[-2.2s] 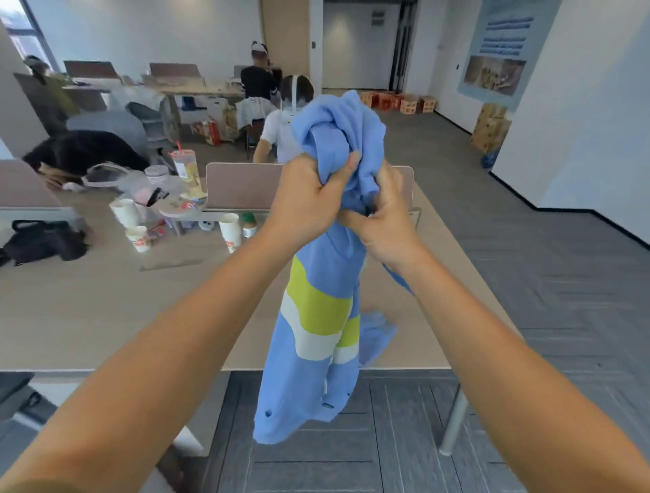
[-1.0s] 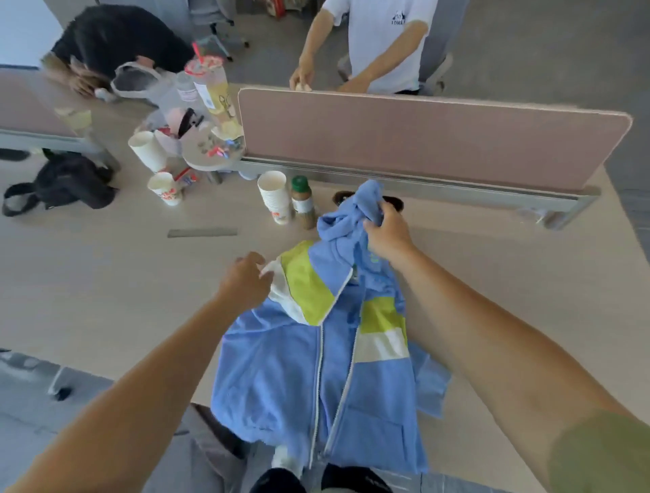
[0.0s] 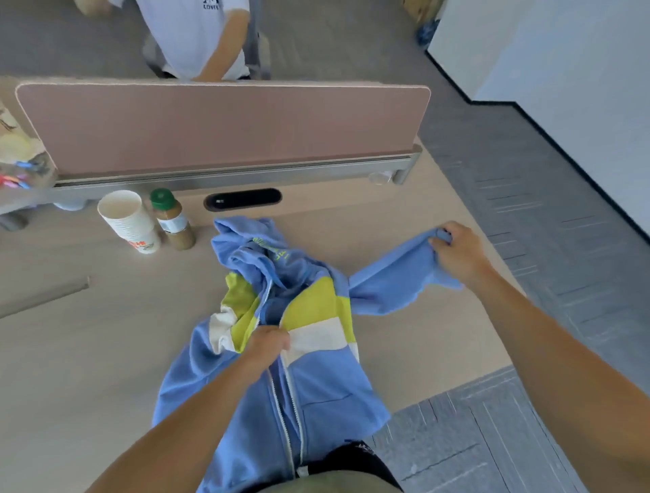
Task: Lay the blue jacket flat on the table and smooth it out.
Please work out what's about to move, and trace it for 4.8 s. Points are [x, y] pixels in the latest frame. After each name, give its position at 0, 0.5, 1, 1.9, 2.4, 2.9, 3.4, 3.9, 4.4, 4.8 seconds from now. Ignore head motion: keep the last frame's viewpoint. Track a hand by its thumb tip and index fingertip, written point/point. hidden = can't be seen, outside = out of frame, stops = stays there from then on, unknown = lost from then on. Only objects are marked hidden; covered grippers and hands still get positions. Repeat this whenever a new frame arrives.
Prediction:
blue hooded jacket with green and white stripes: [286, 341] [308, 333] [303, 344] [339, 335] [337, 337] [355, 324] [357, 318] [363, 320] [338, 328] [347, 326]
left hand: [284, 346]/[280, 345] [295, 313]/[298, 315] [309, 303]/[301, 313] [306, 263]/[304, 265] [331, 279]/[317, 277] [334, 277]/[320, 281] [336, 268]/[322, 269] [351, 270]/[345, 284] [305, 298]/[313, 295] [312, 324]/[309, 336]
right hand: [435, 240]/[433, 242] [412, 267]/[413, 266] [307, 322]/[286, 318] [420, 210]/[419, 215] [420, 337]/[423, 325] [500, 236]/[489, 229] [444, 280]/[447, 267] [386, 284]/[382, 271] [336, 285]/[341, 292] [375, 274]/[387, 286]

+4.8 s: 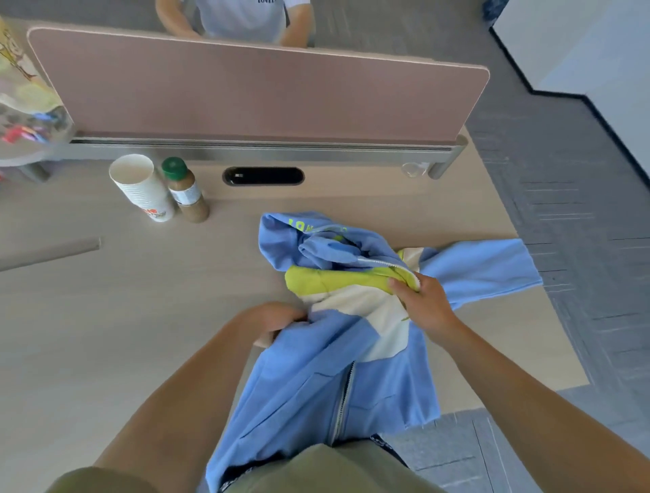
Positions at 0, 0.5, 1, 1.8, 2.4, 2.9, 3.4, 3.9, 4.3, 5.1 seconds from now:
blue hooded jacket with green and white stripes: [350, 330] [355, 329] [360, 330] [370, 330] [347, 331] [343, 329] [321, 333] [322, 331] [302, 329] [209, 319]
left hand: [314, 321]/[310, 332] [292, 299]/[287, 312] [309, 274]/[323, 289] [340, 307]/[345, 294] [220, 282]/[239, 279] [204, 305]/[195, 287] [47, 322]/[40, 305] [35, 447]/[26, 434] [4, 382]/outside outside
right hand: [390, 279]/[401, 295] [404, 275]/[409, 284] [395, 279]/[416, 267] [382, 260]/[383, 263] [334, 268]/[338, 272] [308, 325]/[304, 305] [249, 339]/[253, 321] [236, 358]/[237, 333] [203, 357]/[221, 341] [134, 352]/[157, 326]

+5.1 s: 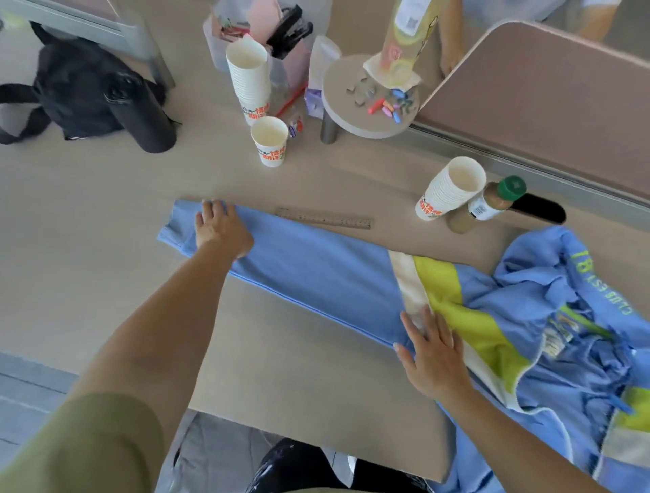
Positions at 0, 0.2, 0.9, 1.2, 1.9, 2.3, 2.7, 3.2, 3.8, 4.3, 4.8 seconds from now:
blue hooded jacket with green and white stripes: [513, 361] [502, 355] [545, 384] [556, 391] [603, 440] [589, 444] [562, 443] [559, 436] [550, 439] [567, 443] [562, 422]
left hand: [238, 228]/[224, 201] [316, 259]/[299, 231] [399, 331]/[386, 297] [471, 399]/[466, 368] [502, 452]/[486, 436] [445, 466]/[436, 453] [384, 453]/[388, 454] [386, 465]/[386, 469] [375, 447]/[383, 423] [454, 451]/[434, 428] [558, 405]/[538, 382]
right hand: [397, 345]/[403, 322] [382, 337]/[396, 300] [494, 394]/[521, 385] [525, 434]/[530, 431] [616, 490]/[581, 477] outside outside [523, 491]/outside [532, 480]/[523, 472] outside [615, 432]/[622, 426]

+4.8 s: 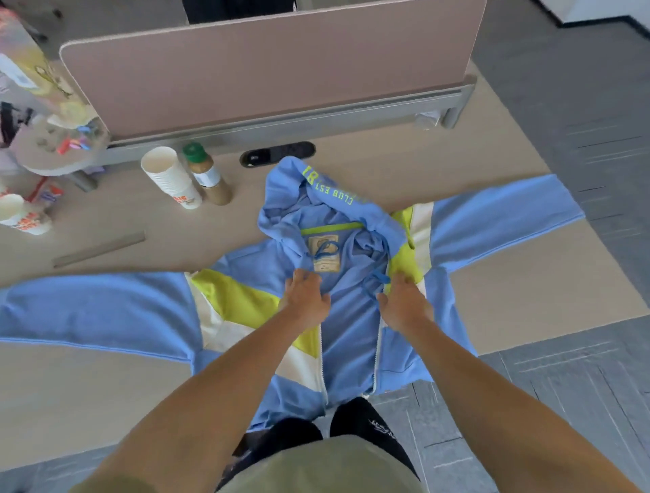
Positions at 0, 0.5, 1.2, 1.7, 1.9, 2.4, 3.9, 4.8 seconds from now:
blue hooded jacket with green and white stripes: [343, 305] [340, 292] [344, 287] [340, 287] [337, 290] [337, 289] [319, 296] [335, 285]
left hand: [327, 294]/[316, 285] [312, 272]/[289, 253] [311, 246]/[309, 243] [233, 258]/[243, 261] [236, 276]/[231, 291] [307, 257]/[284, 257] [329, 251]/[316, 253] [336, 195]/[323, 177]
right hand: [380, 290]/[394, 283] [387, 257]/[384, 260] [385, 236]/[386, 239] [370, 200]/[382, 207] [360, 185]/[358, 175] [379, 265]/[376, 274] [374, 252]/[368, 244] [418, 245]/[420, 234]

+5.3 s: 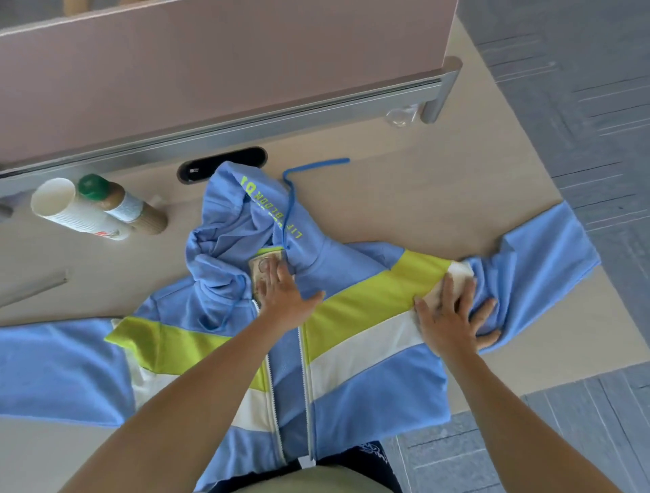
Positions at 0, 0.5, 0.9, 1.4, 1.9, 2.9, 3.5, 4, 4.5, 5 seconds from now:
blue hooded jacket with green and white stripes: [289, 341] [280, 340] [284, 342] [307, 316] [305, 318] [291, 340] [282, 334] [286, 330] [299, 316] [305, 316]
left hand: [322, 287]/[276, 255] [260, 274]/[261, 274] [347, 301]/[344, 287] [436, 309]/[408, 250] [419, 290]/[407, 250] [295, 268]/[283, 276] [277, 258]/[292, 244] [318, 249]/[319, 235] [327, 204]/[323, 201] [359, 261]/[340, 238]
right hand: [417, 297]/[448, 278] [447, 290]/[456, 263] [445, 294]/[465, 272] [527, 326]/[567, 321] [538, 304]/[578, 293] [370, 255]/[377, 245] [360, 227]/[357, 230] [375, 259]/[377, 246] [399, 212]/[413, 224] [420, 280]/[433, 257]

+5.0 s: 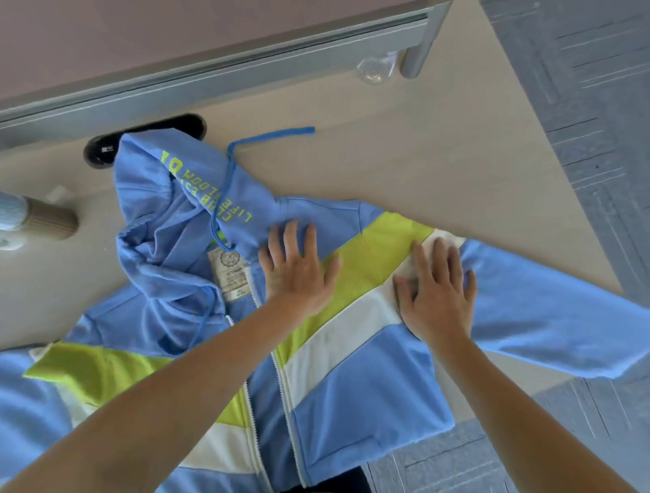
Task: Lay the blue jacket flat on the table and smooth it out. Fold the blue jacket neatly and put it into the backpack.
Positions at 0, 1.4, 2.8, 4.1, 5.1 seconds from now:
blue hooded jacket with green and white stripes: [269, 330] [270, 289] [279, 308] [266, 287] [262, 305]
left hand: [332, 259]/[307, 230] [356, 261]/[332, 224] [267, 309]/[233, 278] [213, 188]/[208, 200] [241, 302]/[207, 263]
right hand: [404, 278]/[419, 248] [454, 158]/[476, 138] [333, 220]/[346, 183] [265, 296]/[272, 269] [252, 272]/[256, 278]

